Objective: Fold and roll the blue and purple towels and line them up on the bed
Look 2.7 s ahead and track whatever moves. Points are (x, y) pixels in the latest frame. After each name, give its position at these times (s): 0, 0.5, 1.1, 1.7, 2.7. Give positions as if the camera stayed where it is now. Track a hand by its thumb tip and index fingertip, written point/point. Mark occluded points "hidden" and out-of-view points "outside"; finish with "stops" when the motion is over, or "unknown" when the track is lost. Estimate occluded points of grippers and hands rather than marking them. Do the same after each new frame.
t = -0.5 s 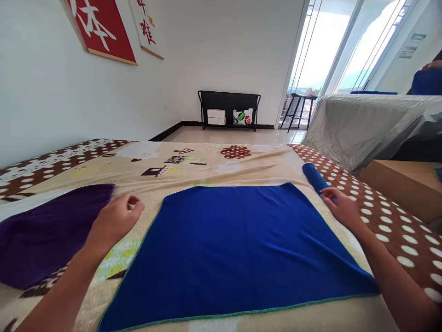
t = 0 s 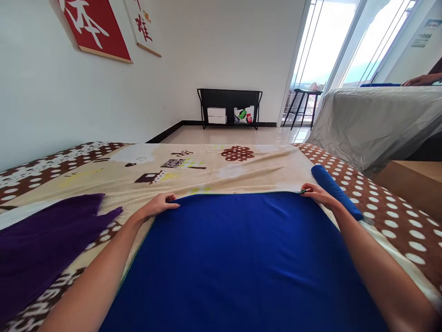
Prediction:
left hand: (182, 204)/(175, 204) (178, 199)/(170, 199) (172, 190)/(170, 188) (176, 193)/(172, 189) (200, 207)/(199, 196)
right hand: (300, 190)/(300, 188) (304, 185)/(303, 185) (305, 184)/(308, 182) (302, 187)/(306, 183) (278, 199)/(277, 192)

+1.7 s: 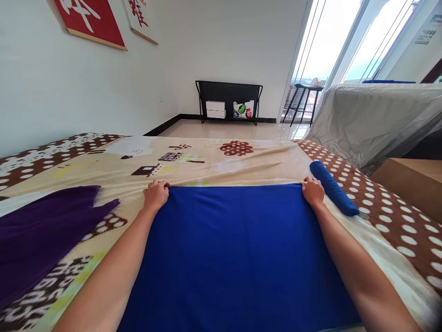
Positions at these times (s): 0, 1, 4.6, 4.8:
left hand: (173, 187)/(169, 183) (198, 201)/(197, 190) unknown
right hand: (300, 182)/(303, 178) (276, 194)/(275, 187) unknown

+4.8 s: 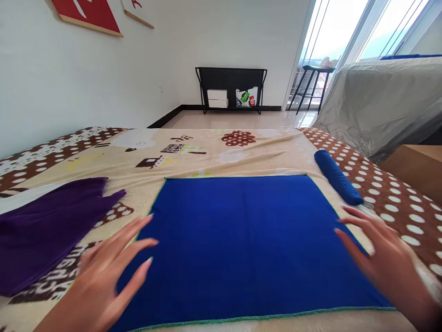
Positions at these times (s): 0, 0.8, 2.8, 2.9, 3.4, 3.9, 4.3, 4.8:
left hand: (167, 242)/(180, 224) (209, 189)/(211, 179) (169, 257)/(174, 227) (203, 269)/(214, 239) (251, 284)/(255, 238) (250, 283)/(255, 238) (248, 284)/(254, 239) (194, 275)/(202, 241)
right hand: (319, 224)/(313, 209) (286, 184)/(282, 176) (320, 245)/(317, 218) (290, 260)/(282, 230) (260, 268)/(247, 237) (261, 272)/(248, 240) (261, 272)/(248, 239) (313, 262)/(302, 236)

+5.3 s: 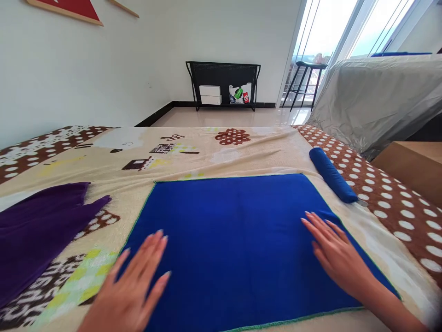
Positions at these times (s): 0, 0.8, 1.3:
left hand: (162, 278)/(168, 244) (178, 204)/(179, 190) (194, 192)/(193, 182)
right hand: (325, 249)/(313, 224) (303, 202)/(296, 189) (271, 186)/(267, 178)

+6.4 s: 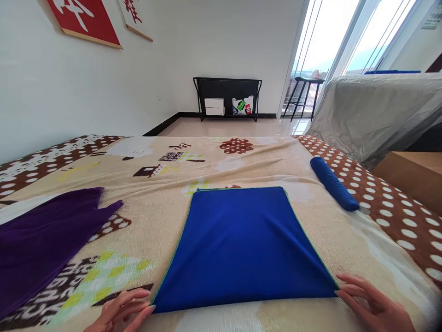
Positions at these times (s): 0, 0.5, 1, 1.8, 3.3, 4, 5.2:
right hand: (340, 295)/(338, 277) (338, 290)/(333, 264) (331, 256)/(327, 245) (282, 191)/(282, 190) (244, 211)/(240, 197) (243, 209)/(241, 195) (271, 255)/(271, 229)

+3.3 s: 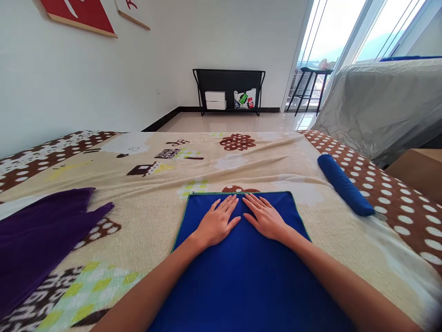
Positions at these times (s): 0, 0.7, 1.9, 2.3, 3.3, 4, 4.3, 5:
left hand: (240, 219)/(241, 201) (239, 213)/(243, 197) (220, 277)/(222, 246) (180, 301)/(181, 268) (162, 307)/(171, 275) (161, 312)/(168, 278) stops
right hand: (244, 215)/(240, 199) (243, 213)/(242, 196) (275, 268)/(274, 237) (295, 282)/(292, 249) unknown

